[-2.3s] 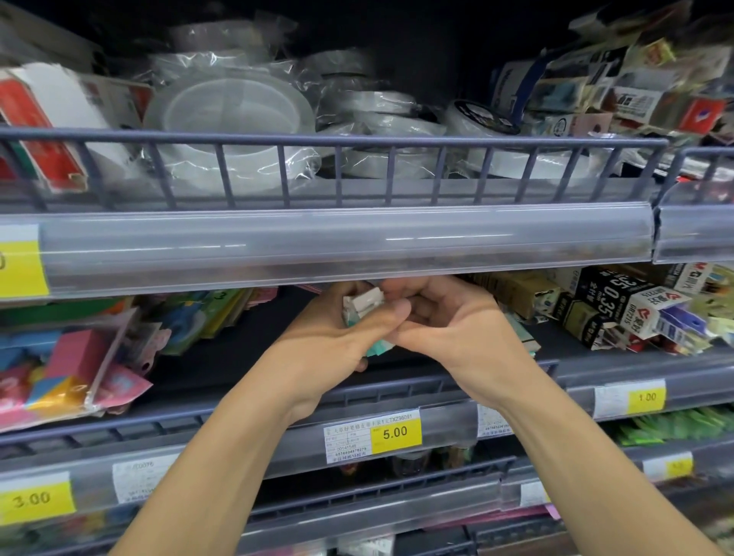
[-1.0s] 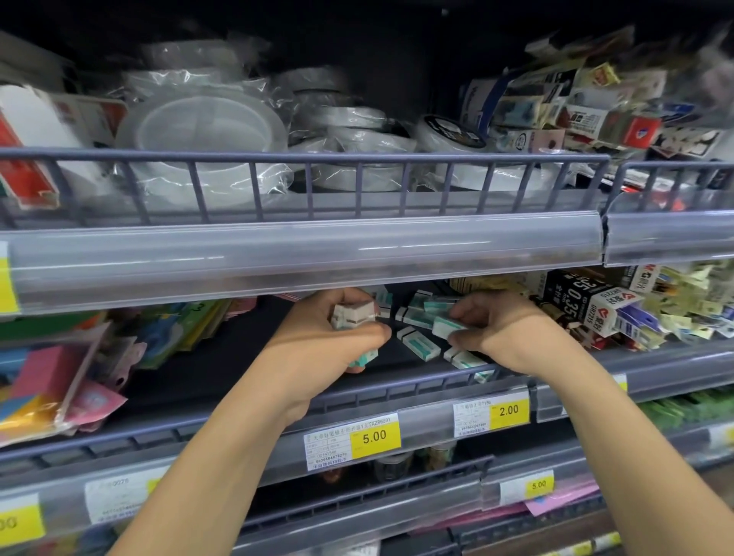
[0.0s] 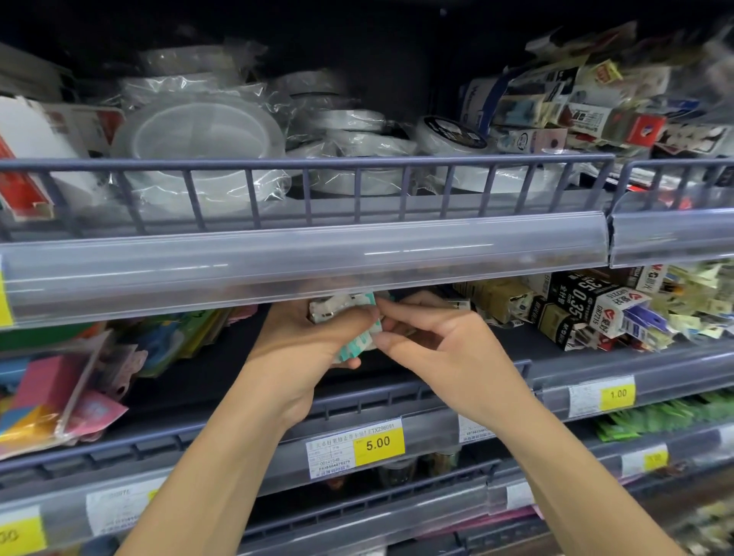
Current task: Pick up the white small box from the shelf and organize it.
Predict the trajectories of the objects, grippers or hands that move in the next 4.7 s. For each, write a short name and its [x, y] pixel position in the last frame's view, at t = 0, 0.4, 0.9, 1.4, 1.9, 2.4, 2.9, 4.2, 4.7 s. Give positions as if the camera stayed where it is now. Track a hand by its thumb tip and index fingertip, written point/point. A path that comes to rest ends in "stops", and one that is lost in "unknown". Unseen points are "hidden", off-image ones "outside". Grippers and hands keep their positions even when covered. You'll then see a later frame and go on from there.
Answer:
bunch of small white and teal boxes: [344, 321] [355, 326] [352, 326] [351, 324] [347, 325] [349, 325] [279, 401] hidden hidden
small white and teal box: [464, 361] [462, 360] [399, 331] [375, 322] hidden hidden hidden hidden hidden
small white and teal box: [421, 347] [421, 347] [421, 347] [421, 347] [421, 347] [415, 343] [416, 368] outside hidden
left hand: [375, 309]/[374, 300] [385, 319]/[378, 305] [382, 314]/[376, 296] [389, 307]/[385, 293] [373, 315]/[364, 305] [373, 314]/[364, 300] [310, 399]/[300, 351] unknown
right hand: [376, 335]/[363, 303] [456, 365]/[462, 349] [394, 329]/[397, 317] [372, 326]/[372, 305] [438, 313]/[435, 298] [415, 358]/[411, 335] [420, 387]/[418, 349] outside unknown

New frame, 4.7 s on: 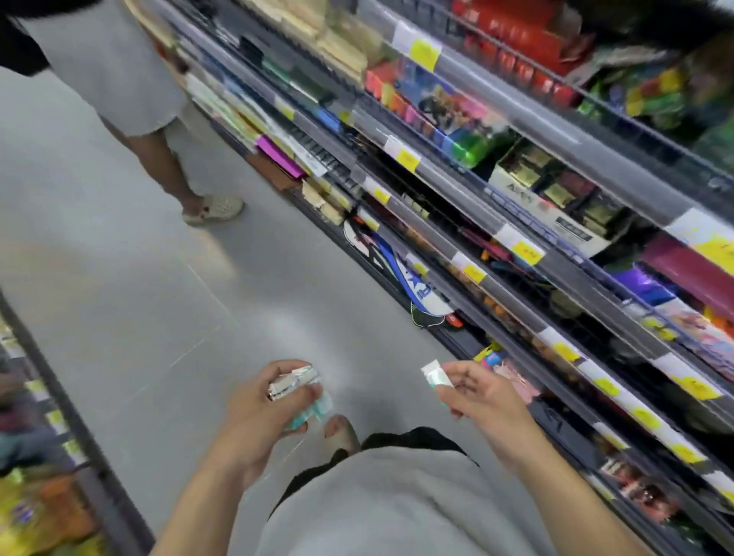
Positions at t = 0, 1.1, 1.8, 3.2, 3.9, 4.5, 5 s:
bunch of small white and teal boxes: [300, 394] outside outside outside outside outside outside
small white and teal box: [437, 377] outside outside hidden hidden hidden hidden
left hand: [317, 391]/[312, 372] outside outside outside outside outside outside
right hand: [435, 390]/[434, 373] outside outside outside outside outside outside

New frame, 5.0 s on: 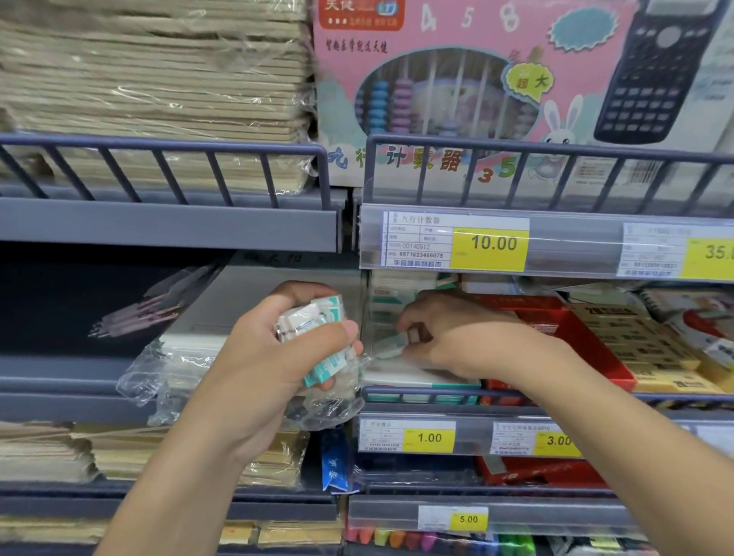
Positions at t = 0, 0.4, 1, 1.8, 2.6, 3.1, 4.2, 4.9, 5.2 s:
small white and teal box: hidden hidden hidden [388, 319] [440, 322] [432, 330] hidden hidden hidden
small white and teal box: hidden hidden hidden hidden hidden hidden [418, 313] [391, 357] [386, 352]
left hand: [357, 331]/[342, 302] [354, 333]/[342, 301] [361, 338]/[339, 309] [370, 339]/[351, 325] [362, 336]/[343, 317] [360, 336]/[340, 317] [371, 344]/[353, 322] [362, 336]/[343, 318] [364, 334]/[344, 316]
right hand: [405, 346]/[396, 336] [393, 337]/[391, 323] [377, 311]/[370, 301] [412, 321]/[399, 300] [443, 313]/[436, 300] [437, 340]/[433, 335] [418, 297]/[399, 296] [401, 363]/[384, 343] [389, 356]/[381, 343]

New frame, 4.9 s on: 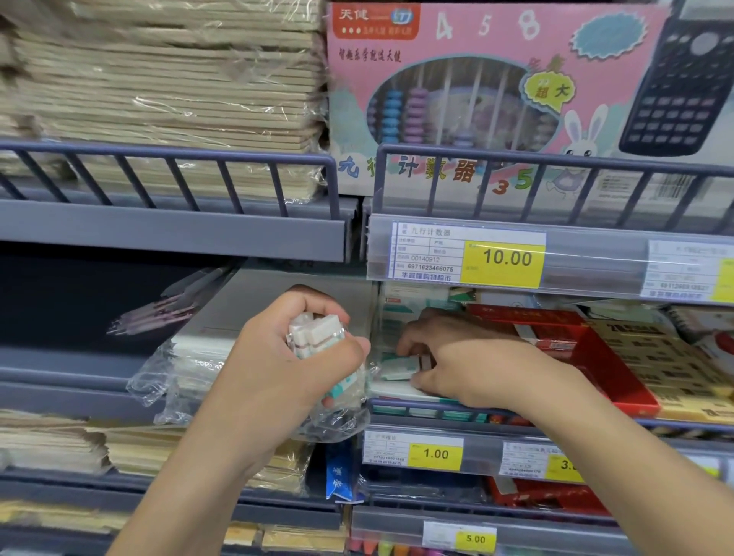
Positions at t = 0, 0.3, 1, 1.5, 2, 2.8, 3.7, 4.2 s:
bunch of small white and teal boxes: [320, 346] [320, 344] [337, 346] [323, 347] [319, 349] [319, 348] [331, 351] [353, 356]
small white and teal box: hidden hidden [359, 340] [442, 326] [458, 345] [437, 364] hidden hidden
left hand: [368, 347]/[350, 328] [369, 346]/[350, 326] [395, 368]/[344, 349] [383, 347]/[339, 344] [368, 344]/[335, 348] [372, 339]/[337, 345] [395, 361]/[349, 353] [416, 396]/[371, 347]
right hand: [409, 374]/[393, 353] [397, 366]/[389, 352] [366, 355]/[361, 342] [429, 304]/[429, 316] [454, 350]/[432, 322] [440, 360]/[428, 351] [439, 366]/[431, 357] [378, 367]/[372, 354]

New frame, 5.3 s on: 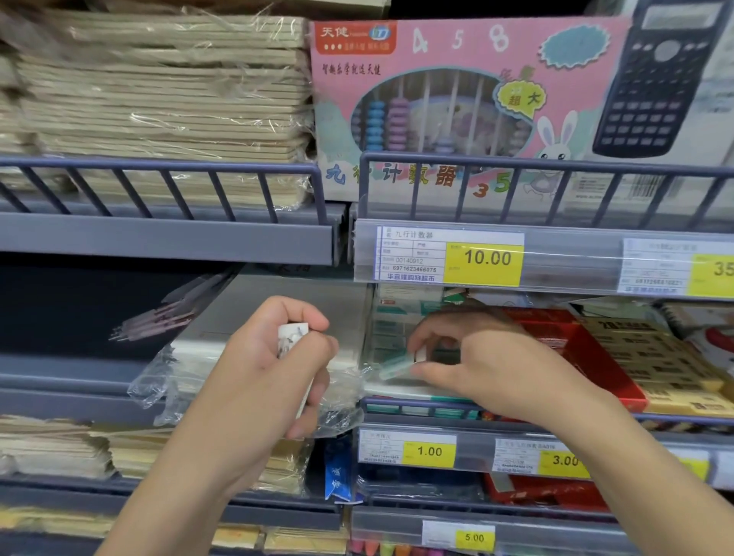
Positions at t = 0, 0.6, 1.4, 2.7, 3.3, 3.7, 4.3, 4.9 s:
bunch of small white and teal boxes: [294, 344] [307, 353] [320, 353] [302, 333] [311, 334] hidden hidden hidden
small white and teal box: [399, 365] [384, 371] hidden [387, 371] [387, 371] [387, 371] hidden hidden
small white and teal box: hidden hidden [348, 362] [410, 324] [439, 373] [433, 379] hidden hidden
small white and teal box: hidden hidden hidden hidden hidden [340, 345] [374, 336] [408, 374]
left hand: [333, 343]/[328, 337] [358, 336]/[338, 344] [363, 355]/[353, 333] [338, 333]/[337, 316] [332, 328]/[338, 324] [350, 324]/[351, 313] [362, 336]/[357, 334] [317, 332]/[341, 317]
right hand: [410, 368]/[412, 354] [392, 374]/[395, 356] [385, 349]/[384, 336] [415, 331]/[409, 319] [437, 372]/[423, 361] [434, 387]/[427, 373] [391, 349]/[380, 321] [414, 361]/[414, 361]

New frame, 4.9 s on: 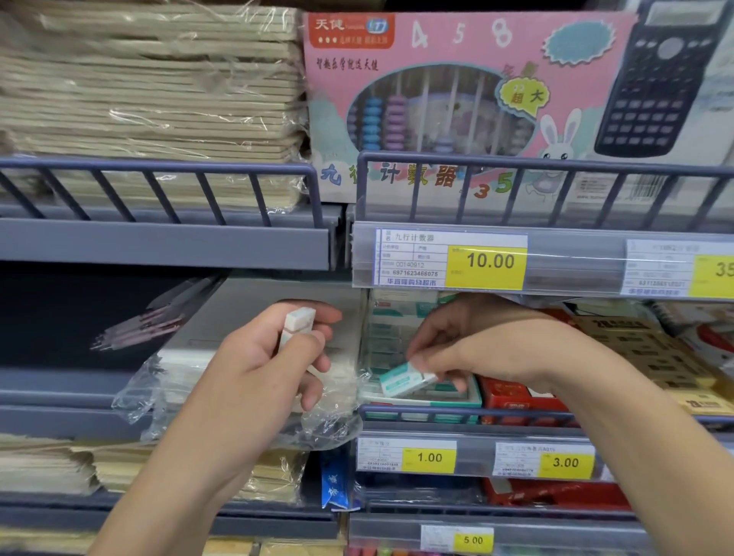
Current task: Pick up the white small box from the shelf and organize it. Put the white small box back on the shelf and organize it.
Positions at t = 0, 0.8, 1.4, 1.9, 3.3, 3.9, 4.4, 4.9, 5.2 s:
small white and teal box: [406, 378] [384, 393] [384, 393] [384, 392] [384, 392] [384, 392] hidden hidden hidden
small white and teal box: [297, 328] [319, 339] [365, 345] [447, 347] [426, 392] [430, 393] hidden hidden hidden
left hand: [313, 339]/[338, 322] [343, 330]/[338, 328] [384, 350]/[365, 337] [406, 365]/[397, 339] [414, 407]/[397, 410] [371, 351]/[381, 324] outside outside outside
right hand: [412, 365]/[412, 365] [378, 392]/[387, 386] [387, 373]/[380, 337] [458, 337]/[445, 334] [425, 393]/[432, 386] [456, 373]/[448, 353] outside outside outside

